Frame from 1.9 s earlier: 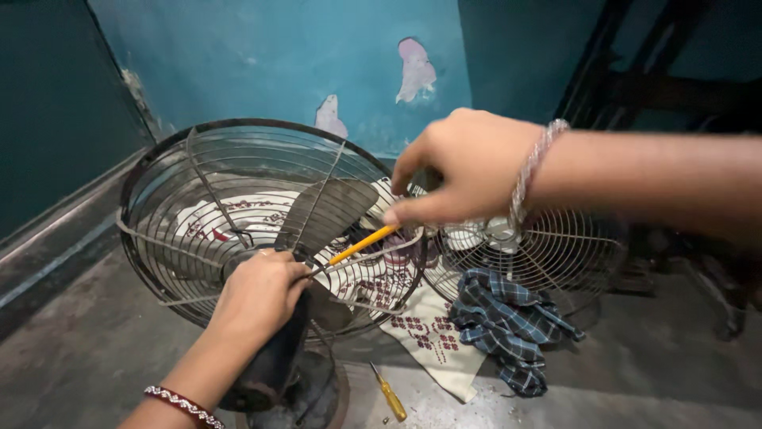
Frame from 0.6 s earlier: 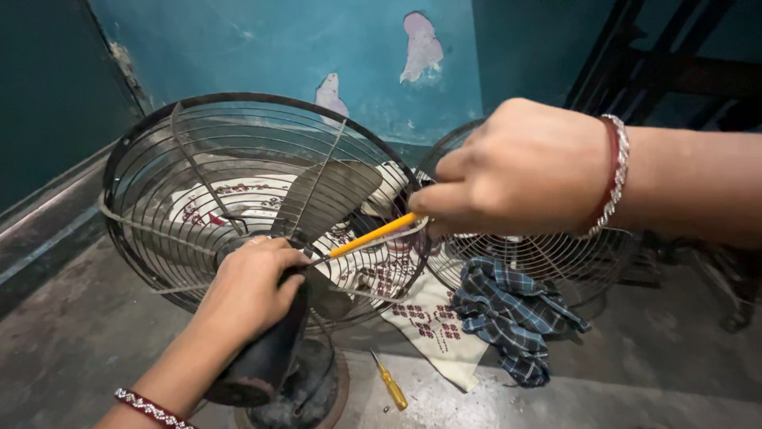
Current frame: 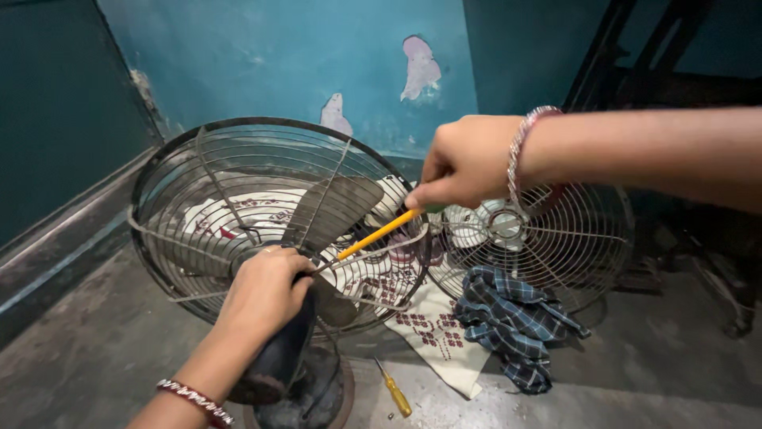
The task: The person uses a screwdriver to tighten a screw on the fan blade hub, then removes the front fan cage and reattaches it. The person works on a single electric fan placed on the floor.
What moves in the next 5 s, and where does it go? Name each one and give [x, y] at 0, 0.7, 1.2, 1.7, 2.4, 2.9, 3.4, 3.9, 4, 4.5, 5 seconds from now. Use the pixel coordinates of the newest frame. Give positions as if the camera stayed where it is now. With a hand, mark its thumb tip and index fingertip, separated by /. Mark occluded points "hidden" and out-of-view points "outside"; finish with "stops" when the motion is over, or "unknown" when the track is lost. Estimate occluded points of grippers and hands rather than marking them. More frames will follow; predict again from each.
black table fan with rear cage: [276, 248] [272, 246] [273, 248] [287, 250] [277, 259] [280, 260] [281, 265] [287, 263] [284, 260] [291, 277] [291, 277]
long yellow screwdriver with green handle: [393, 225] [382, 234] [385, 226] [394, 148] [342, 145] [342, 146] [338, 151] [346, 151] [355, 144] [450, 225] [447, 362]
left hand: [309, 282]/[309, 272] [307, 282]/[308, 273] [307, 281]/[305, 272] [304, 287]/[306, 270] [304, 281]/[303, 268] [304, 269]/[297, 269] [308, 275]/[307, 275] [304, 270]/[298, 271] [306, 268]/[292, 273] [348, 318]/[351, 324] [361, 380]/[365, 383]
right hand: [407, 212]/[435, 204] [439, 217]/[418, 193] [432, 226]/[453, 201] [454, 161]/[459, 128] [350, 178]/[372, 158] [349, 175]/[369, 150] [349, 177]/[369, 147] [358, 180]/[373, 150] [362, 179]/[374, 146] [424, 251]/[428, 248] [431, 373]/[440, 370]

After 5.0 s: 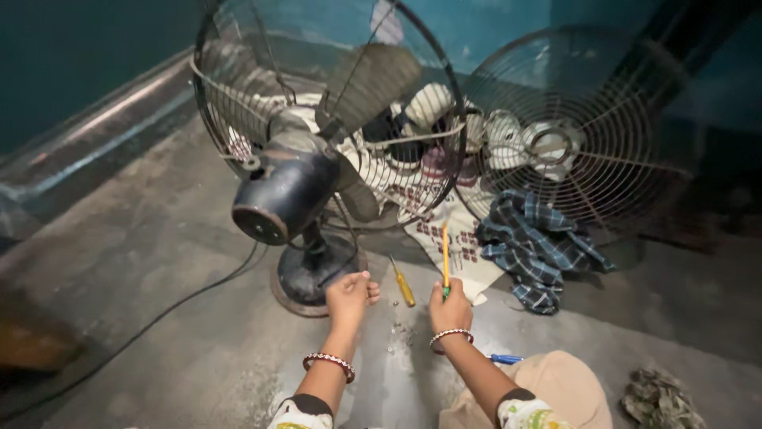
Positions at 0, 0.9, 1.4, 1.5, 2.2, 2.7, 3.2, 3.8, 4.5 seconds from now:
black table fan with rear cage: [307, 145] [307, 145] [307, 145] [307, 145] [307, 145] [307, 145] [286, 136] [278, 154] [291, 158]
long yellow screwdriver with green handle: [445, 260] [401, 280] stops
small metal screw: hidden [388, 291] [390, 286] [391, 285] [389, 266] [406, 135] hidden hidden hidden
left hand: [367, 274]/[371, 277] [380, 290]/[389, 291] [381, 282]/[393, 286] [381, 283]/[394, 285] [382, 264]/[387, 258] [274, 70]/[229, 3] [252, 35]/outside [212, 47]/[188, 66] [221, 91]/[218, 92]
right hand: [435, 278]/[445, 277] [392, 296]/[391, 281] [395, 292]/[394, 283] [396, 292]/[394, 283] [396, 272]/[393, 264] [408, 138]/[408, 135] [406, 101]/[404, 98] [394, 128]/[392, 126] [398, 116]/[392, 114]

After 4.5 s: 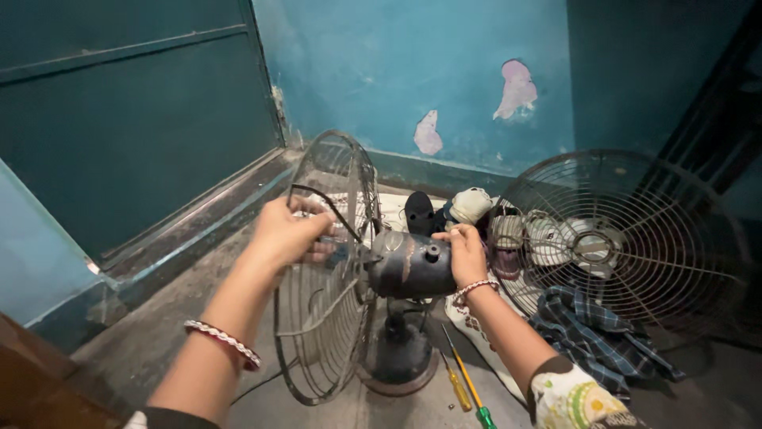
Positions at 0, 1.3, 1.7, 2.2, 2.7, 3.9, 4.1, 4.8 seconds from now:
left hand: [331, 216]/[327, 216] [346, 222]/[327, 204] [346, 222]/[327, 204] [345, 222]/[328, 204] [347, 223]/[331, 204] [355, 220]/[331, 197] [353, 220]/[332, 200] [347, 221]/[326, 201]
right hand: [455, 227]/[450, 224] [414, 247]/[412, 240] [408, 251]/[402, 245] [398, 262]/[396, 252] [396, 265]/[390, 259] [395, 266]/[393, 263] [396, 264]/[399, 262] [384, 270]/[390, 256]

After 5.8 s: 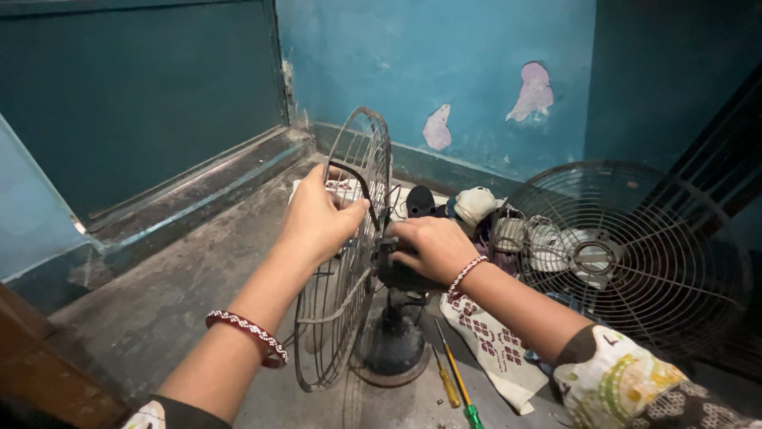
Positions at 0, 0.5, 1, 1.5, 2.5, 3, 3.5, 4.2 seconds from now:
black table fan with rear cage: [371, 250] [372, 250] [372, 248] [386, 255] stops
left hand: [363, 203]/[346, 182] [364, 203]/[345, 182] [364, 200]/[350, 181] [364, 202]/[315, 131] [473, 263]/[451, 238] [470, 266]/[459, 246] [452, 303]/[458, 277] [387, 244]/[381, 229]
right hand: [397, 257]/[396, 243] [395, 255]/[399, 240] [398, 254]/[400, 243] [456, 236]/[456, 226] [436, 399]/[433, 396] [438, 388]/[438, 378] [456, 234]/[453, 229] [410, 253]/[410, 246]

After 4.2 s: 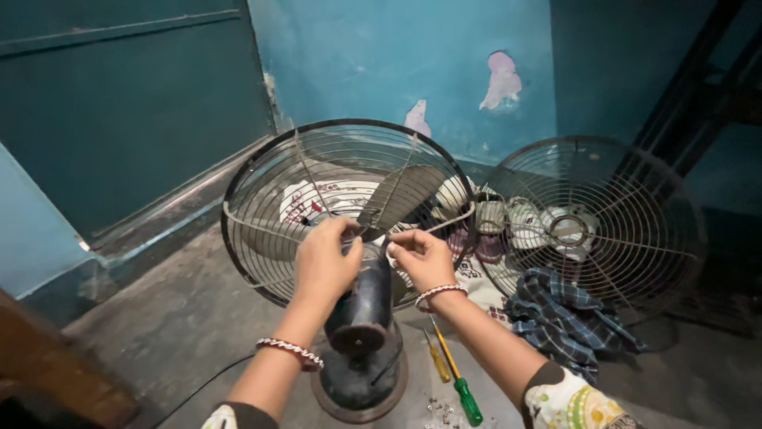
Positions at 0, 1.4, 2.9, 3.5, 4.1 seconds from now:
left hand: [361, 238]/[355, 224] [387, 281]/[359, 215] [392, 280]/[365, 230] [392, 295]/[373, 237] [390, 295]/[372, 239]
right hand: [389, 244]/[389, 237] [392, 260]/[386, 247] stops

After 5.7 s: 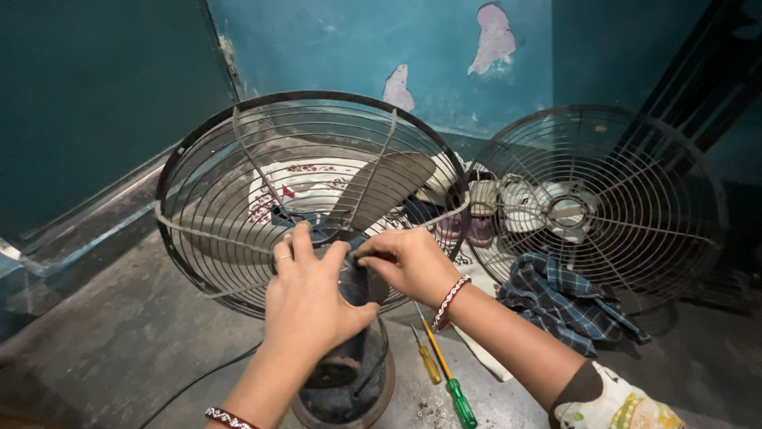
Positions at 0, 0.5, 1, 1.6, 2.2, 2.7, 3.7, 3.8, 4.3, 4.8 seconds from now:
left hand: [369, 311]/[344, 244] [369, 315]/[343, 243] [371, 313]/[344, 243] [373, 310]/[332, 224] [375, 310]/[338, 228] [371, 309]/[338, 228] [374, 301]/[337, 226] [369, 300]/[337, 228] [367, 303]/[337, 230] [367, 306]/[341, 233]

